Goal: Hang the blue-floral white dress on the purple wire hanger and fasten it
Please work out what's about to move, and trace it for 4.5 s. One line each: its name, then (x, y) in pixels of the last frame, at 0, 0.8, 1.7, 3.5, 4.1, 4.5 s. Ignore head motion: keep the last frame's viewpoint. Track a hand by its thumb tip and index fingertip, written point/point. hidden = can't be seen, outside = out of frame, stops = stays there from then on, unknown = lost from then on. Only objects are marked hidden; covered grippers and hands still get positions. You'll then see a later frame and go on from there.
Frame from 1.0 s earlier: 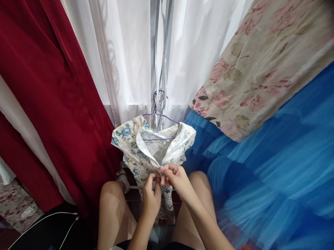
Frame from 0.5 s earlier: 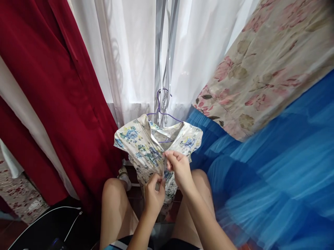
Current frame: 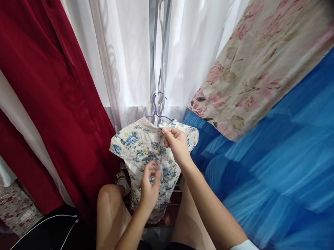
blue-floral white dress: (150, 158) (154, 152) (160, 192) (158, 161) (164, 159) (149, 171)
purple wire hanger: (156, 120) (156, 120) (156, 120) (153, 120) (156, 117) (120, 124)
left hand: (158, 169)/(155, 160) (110, 130)/(111, 133) (161, 163)/(166, 162) (135, 113)/(132, 113) (145, 114)/(143, 115) (129, 116)/(126, 126)
right hand: (162, 128)/(162, 134) (155, 148)/(159, 154) (164, 175)/(162, 176) unknown

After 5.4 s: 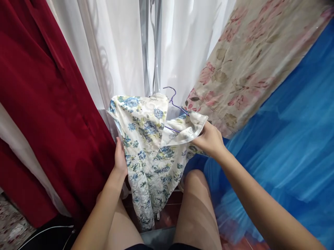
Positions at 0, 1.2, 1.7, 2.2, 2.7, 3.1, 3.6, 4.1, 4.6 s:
blue-floral white dress: (150, 154) hidden (152, 165) (154, 166) (162, 166) (161, 163) (157, 162) (163, 159) (164, 157)
purple wire hanger: (172, 116) (162, 123) stops
right hand: (186, 134)/(189, 119) (169, 169)/(171, 154) (160, 174)/(162, 178) (168, 174)/(173, 184) (164, 181)/(169, 190) (170, 162)/(174, 171) (166, 128)/(168, 132) (167, 134)/(170, 140) (164, 135)/(169, 139)

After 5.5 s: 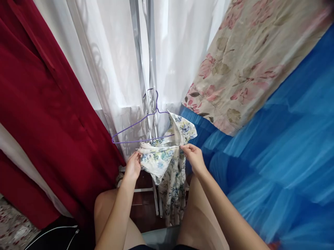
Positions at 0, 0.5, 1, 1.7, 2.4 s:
blue-floral white dress: (167, 165) (176, 182) (173, 199) (147, 167) (149, 163)
left hand: (140, 152)/(139, 152) (170, 159)/(171, 158) (157, 202)/(155, 199) (120, 133)/(122, 135) (126, 131)/(128, 131)
right hand: (181, 146)/(184, 152) (169, 175)/(166, 169) (182, 177)/(175, 170) (170, 137)/(169, 129) (165, 144)/(172, 151)

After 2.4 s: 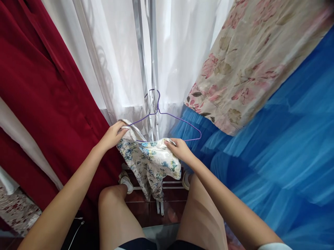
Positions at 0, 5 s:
blue-floral white dress: (149, 160) (146, 174)
left hand: (129, 130)/(130, 130) (142, 193)/(139, 183)
right hand: (165, 142)/(172, 149) (160, 182)/(160, 178)

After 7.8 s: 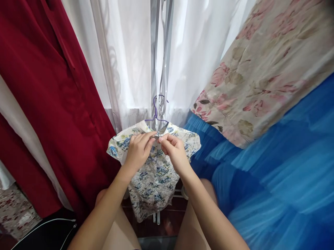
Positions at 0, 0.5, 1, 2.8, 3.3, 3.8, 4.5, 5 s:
blue-floral white dress: (154, 167) (150, 166) (164, 179) (158, 170) (159, 164) (161, 171) (165, 165) (171, 159)
purple wire hanger: (156, 124) (156, 124) (156, 124) (156, 124) (156, 124) (155, 125) (152, 122) (152, 119)
left hand: (152, 141)/(155, 135) (106, 126)/(111, 130) unknown
right hand: (160, 138)/(162, 145) (159, 155)/(163, 161) (168, 174)/(171, 180) (175, 131)/(172, 131) (175, 131)/(170, 131) (191, 138)/(178, 140) (215, 126)/(200, 118) (209, 120)/(192, 115)

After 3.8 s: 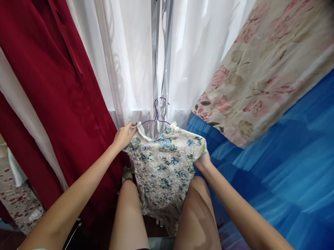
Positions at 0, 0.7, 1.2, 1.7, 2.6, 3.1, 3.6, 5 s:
blue-floral white dress: (163, 170) (166, 164) (173, 158) (169, 156) (117, 205) (158, 161) (158, 163) (162, 173)
purple wire hanger: (157, 126) (155, 123) (155, 120) (154, 120) (133, 151) (180, 120) (167, 123) (168, 129)
left hand: (137, 129)/(136, 128) (142, 125)/(138, 132) (142, 124)/(140, 126) (140, 126)/(138, 125) (159, 135)/(163, 139) (128, 154)/(142, 150) (152, 193)/(150, 184) (152, 200)/(142, 191)
right hand: (192, 139)/(179, 141) (213, 126)/(200, 120) (208, 121)/(192, 116) (212, 111)/(196, 109) (158, 185)/(161, 148) (189, 146)/(195, 123) (190, 145)/(187, 119) (176, 191)/(180, 206)

